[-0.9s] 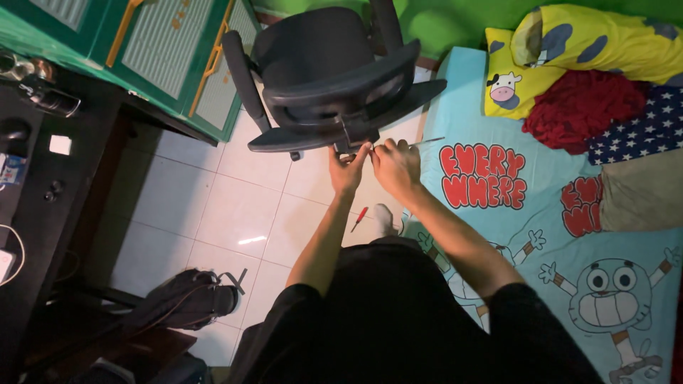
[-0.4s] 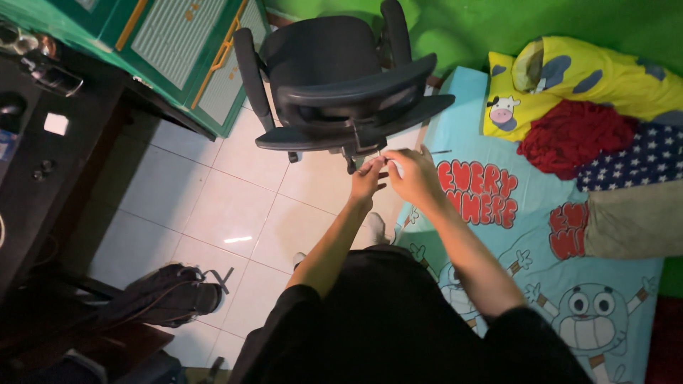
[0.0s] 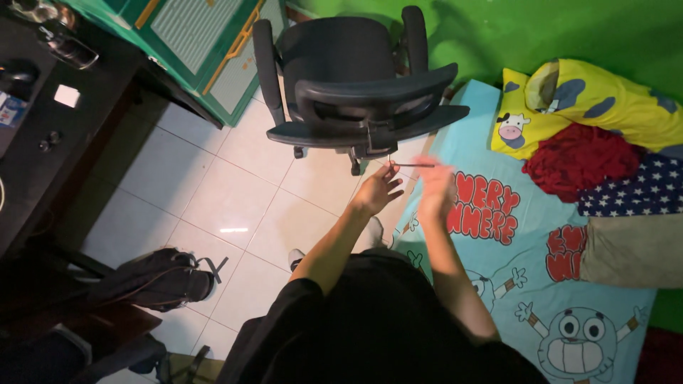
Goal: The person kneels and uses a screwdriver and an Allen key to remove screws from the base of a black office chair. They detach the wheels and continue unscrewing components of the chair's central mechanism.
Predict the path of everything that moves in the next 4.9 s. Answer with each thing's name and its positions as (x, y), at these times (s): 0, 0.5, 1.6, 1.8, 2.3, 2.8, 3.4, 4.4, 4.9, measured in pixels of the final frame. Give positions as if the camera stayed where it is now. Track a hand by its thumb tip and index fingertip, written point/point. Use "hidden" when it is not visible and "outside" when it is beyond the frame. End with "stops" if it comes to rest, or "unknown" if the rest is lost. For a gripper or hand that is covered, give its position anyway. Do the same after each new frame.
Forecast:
long metal Allen key: (412, 165) (354, 165) (398, 157) (406, 156) (433, 152) (439, 208) (409, 206) (413, 184) (413, 181)
left hand: (387, 162)/(392, 165) (345, 173)/(359, 166) (396, 140)/(342, 136) (396, 140)/(346, 134) (393, 141)/(349, 135) (385, 141)/(348, 131) (396, 169)/(399, 160) (407, 167)/(414, 164) (408, 162)/(415, 159)
right hand: (443, 167)/(427, 164) (346, 170)/(345, 166) (377, 155)/(382, 147) (375, 152)/(383, 139) (392, 157)/(396, 159) (440, 199)/(435, 211) (438, 228)/(423, 224) (424, 220)/(415, 210) (420, 216)/(412, 205)

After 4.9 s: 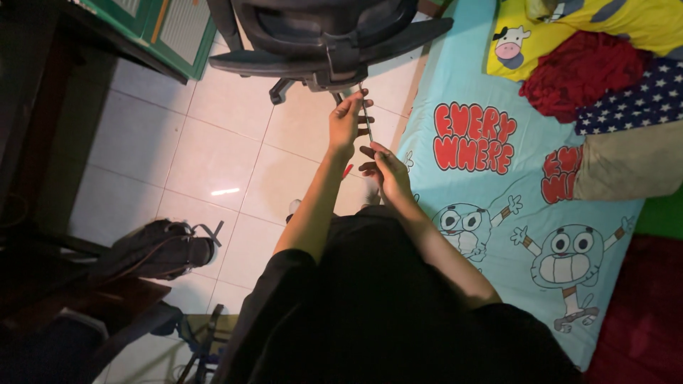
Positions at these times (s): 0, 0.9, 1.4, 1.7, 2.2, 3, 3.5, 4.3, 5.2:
long metal Allen key: (367, 117) (366, 129) (362, 127) (365, 122) (360, 134) (356, 138) (357, 144) (360, 145) (356, 130)
left hand: (358, 96)/(366, 92) (358, 102)/(365, 99) (359, 99)/(364, 104) (357, 98)/(368, 101) (351, 109)/(360, 108) (351, 110)/(355, 115) (349, 113)/(354, 114) (344, 115)/(351, 113) (343, 111)/(347, 109)
right hand: (379, 153)/(371, 143) (374, 154)/(361, 146) (371, 147)/(361, 142) (373, 137)/(360, 139) (367, 139)/(355, 143) (359, 137)/(350, 140) (358, 132)/(350, 136) (355, 129)/(351, 131) (355, 123)/(350, 124)

